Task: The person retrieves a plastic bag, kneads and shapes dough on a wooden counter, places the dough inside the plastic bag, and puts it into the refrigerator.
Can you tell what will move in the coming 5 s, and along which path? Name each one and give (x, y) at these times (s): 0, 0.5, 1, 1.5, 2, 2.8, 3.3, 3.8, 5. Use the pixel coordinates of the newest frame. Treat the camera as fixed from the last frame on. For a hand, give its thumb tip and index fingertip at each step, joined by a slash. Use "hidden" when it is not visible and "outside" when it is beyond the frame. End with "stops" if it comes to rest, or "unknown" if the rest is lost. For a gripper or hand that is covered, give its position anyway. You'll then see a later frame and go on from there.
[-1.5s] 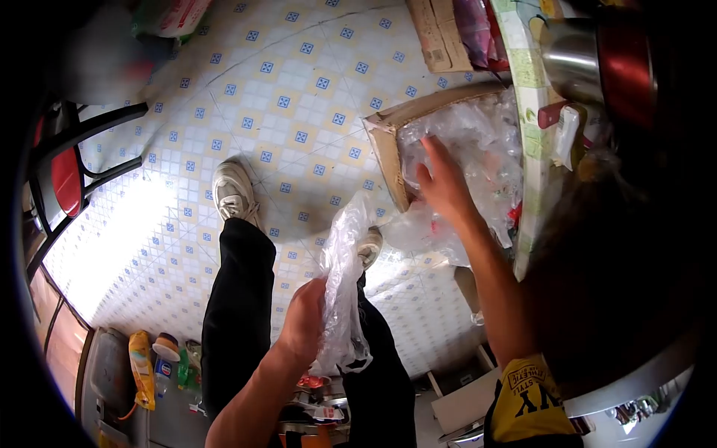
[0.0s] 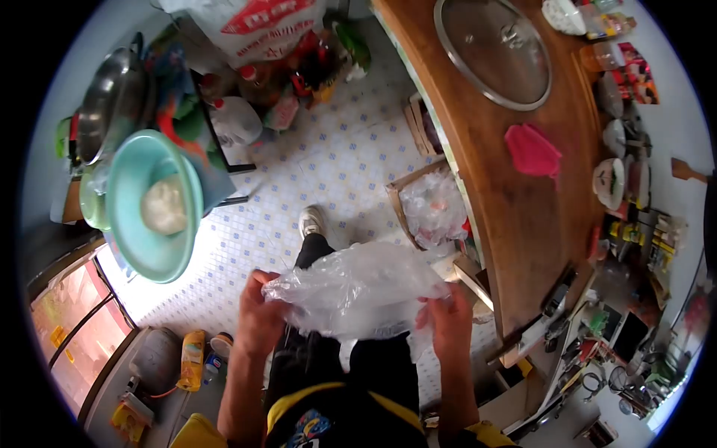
clear plastic bag with handles: (358, 291) (265, 360) hidden (512, 101) hidden outside outside outside outside
pair of wooden chopsticks: hidden (581, 93) (581, 93) (581, 93) (581, 93) (572, 90) (546, 29) outside outside
left hand: (289, 298)/(276, 288) (166, 356)/(174, 321) (47, 169)/(67, 138) (380, 218)/(366, 218) unknown
right hand: (431, 295)/(430, 286) (415, 400)/(419, 376) unknown

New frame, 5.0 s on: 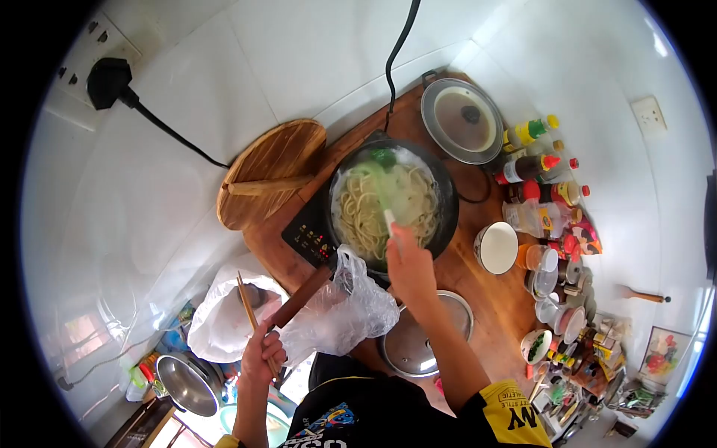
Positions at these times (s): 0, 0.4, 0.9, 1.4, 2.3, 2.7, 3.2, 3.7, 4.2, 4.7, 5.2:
clear plastic bag with handles: (342, 314) (340, 315) (331, 333) outside (385, 419) (388, 399) (388, 443) outside outside outside outside
pair of wooden chopsticks: (257, 325) (255, 324) (274, 367) (421, 411) (332, 410) (377, 378) (494, 317) hidden hidden hidden hidden
green spatula with white handle: (389, 213) (406, 253) (410, 235) (384, 217) (409, 254) (409, 254) (409, 254) (409, 254) hidden hidden hidden
left hand: (261, 323)/(271, 318) (263, 328)/(272, 318) (283, 371)/(290, 376) outside (351, 431)/(376, 426) (408, 414)/(415, 401) outside/(370, 445) outside outside outside outside
right hand: (395, 245)/(399, 229) (434, 313)/(436, 294) (436, 279)/(437, 269) (401, 251)/(405, 241) (449, 334)/(454, 330) (421, 425)/(417, 414) (490, 341)/(495, 337) outside outside outside outside

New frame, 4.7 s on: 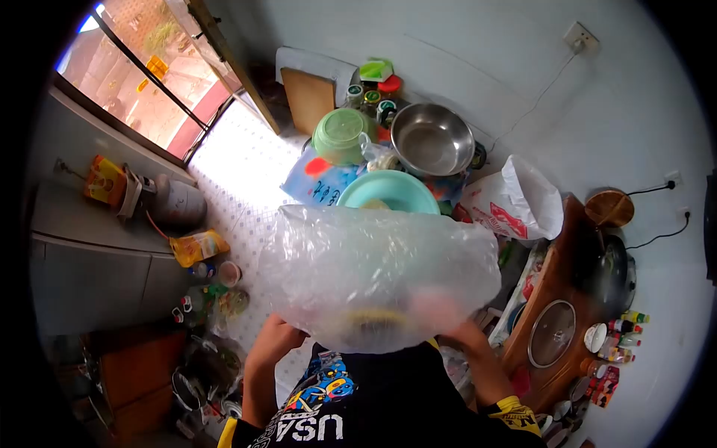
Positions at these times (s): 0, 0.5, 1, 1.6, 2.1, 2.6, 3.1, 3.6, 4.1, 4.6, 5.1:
clear plastic bag with handles: (379, 274) (326, 260) (276, 231) (274, 231) (272, 231) (271, 222) (272, 181) (296, 185) (299, 206) (299, 206) (312, 203)
lump of pale dough: (376, 206) (376, 206) (375, 220) (377, 222) (373, 222) (394, 216) (382, 218) (383, 221) (383, 224) (379, 226) (377, 228)
left hand: (306, 313)/(313, 312) (240, 221)/(259, 213) (264, 165)/(259, 165) (340, 212)/(335, 212) (336, 211)/(332, 211) (328, 197)/(326, 199) (292, 131)/(293, 140) (287, 150)/(284, 156) (277, 160)/(268, 163) (293, 176)/(289, 167) (323, 176)/(320, 182)
right hand: (415, 313)/(422, 312) (390, 204)/(388, 211) (380, 209)/(393, 202) (373, 217)/(386, 209) (374, 225)/(374, 207) (398, 217)/(405, 208) (389, 211)/(394, 213) (394, 204)/(410, 203) (390, 204)/(403, 204) (386, 223)/(394, 211) (380, 233)/(386, 222)

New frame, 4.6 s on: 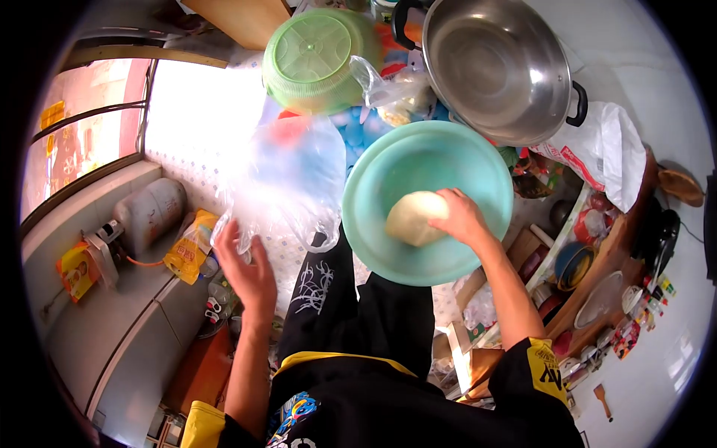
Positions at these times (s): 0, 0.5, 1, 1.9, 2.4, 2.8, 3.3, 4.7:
clear plastic bag with handles: (286, 185) (302, 170) (294, 186) (294, 186) (297, 204) (232, 261) (623, 335) (617, 318)
lump of pale dough: (419, 218) (424, 248) (479, 317) (496, 437) outside (471, 429) (519, 407) (540, 384)
left hand: (253, 234)/(237, 218) (307, 203)/(305, 202) (405, 216)/(420, 228) (492, 417)/(481, 407) (309, 232)/(306, 234) (267, 299)/(272, 301) (606, 385)/(602, 382) (548, 381)/(546, 376)
right hand: (432, 221)/(441, 193) (432, 268)/(439, 247) (478, 370)/(506, 343) (524, 432)/(514, 425) outside (489, 425)/(488, 428) (521, 416)/(528, 405) (530, 392)/(531, 390)

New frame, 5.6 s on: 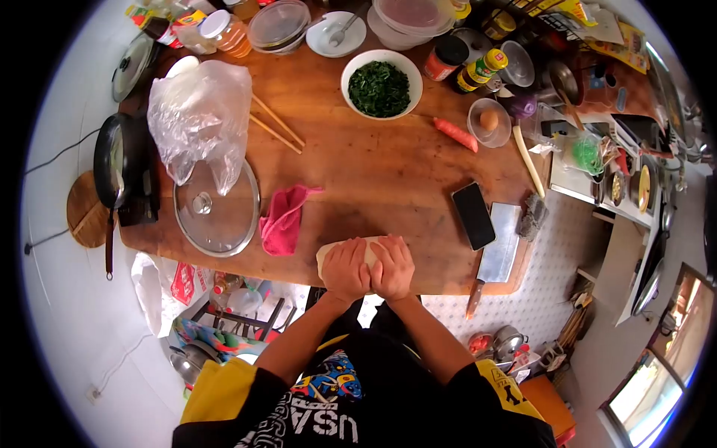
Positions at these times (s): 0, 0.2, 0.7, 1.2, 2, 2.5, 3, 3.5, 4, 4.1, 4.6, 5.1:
lump of pale dough: (361, 260) (359, 239) (363, 223) (380, 226) (375, 232) (380, 270) (391, 228) (388, 235) (396, 225) (405, 219) stops
left hand: (366, 250)/(364, 238) (366, 208)/(361, 212) (358, 207)/(358, 197) (354, 219)/(358, 210) (399, 200)/(392, 208) (363, 250)/(360, 248) (398, 220)/(395, 204) (394, 238)/(397, 215) (409, 209)/(410, 191) (430, 193)/(433, 179) (554, 73)/(547, 72) (558, 68)/(550, 67)
right hand: (376, 251)/(378, 239) (382, 210)/(383, 208) (366, 219)/(373, 202) (397, 216)/(396, 202) (401, 198)/(404, 204) (403, 264)/(409, 252) (402, 218)/(407, 200) (400, 239)/(407, 219) (528, 175)/(529, 170) (571, 150)/(568, 151) (579, 119)/(577, 121) (584, 109)/(584, 110)

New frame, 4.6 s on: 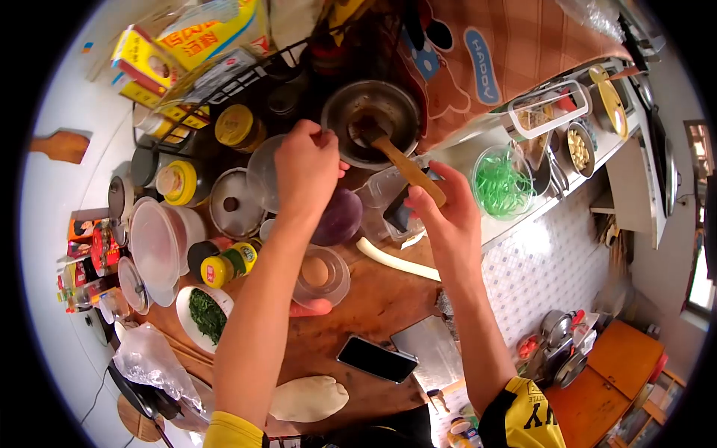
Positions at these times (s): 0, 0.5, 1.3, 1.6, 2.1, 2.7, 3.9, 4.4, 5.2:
small steel bowl: (371, 123) (370, 118) (303, 244) (305, 276) (293, 305) (296, 330) (340, 117) (329, 142) (246, 379)
wooden-handled basting brush: (401, 162) (394, 152) (341, 304) (339, 328) (337, 350) (341, 366) (391, 151) (392, 171) hidden
left hand: (334, 131)/(330, 136) (332, 120)/(323, 128) (260, 271)/(265, 267) (268, 301)/(269, 295) (268, 321)/(271, 315) (278, 335)/(277, 329) (320, 138)/(317, 147) (315, 154)/(307, 161) (276, 413)/(266, 403)
right hand: (417, 188)/(431, 171) (403, 180)/(416, 161) (381, 129)/(369, 123) (379, 139)/(375, 137) (379, 134)/(372, 130) (385, 140)/(380, 135) (428, 70)/(392, 57) (414, 127)/(373, 112) (311, 427)/(300, 414)

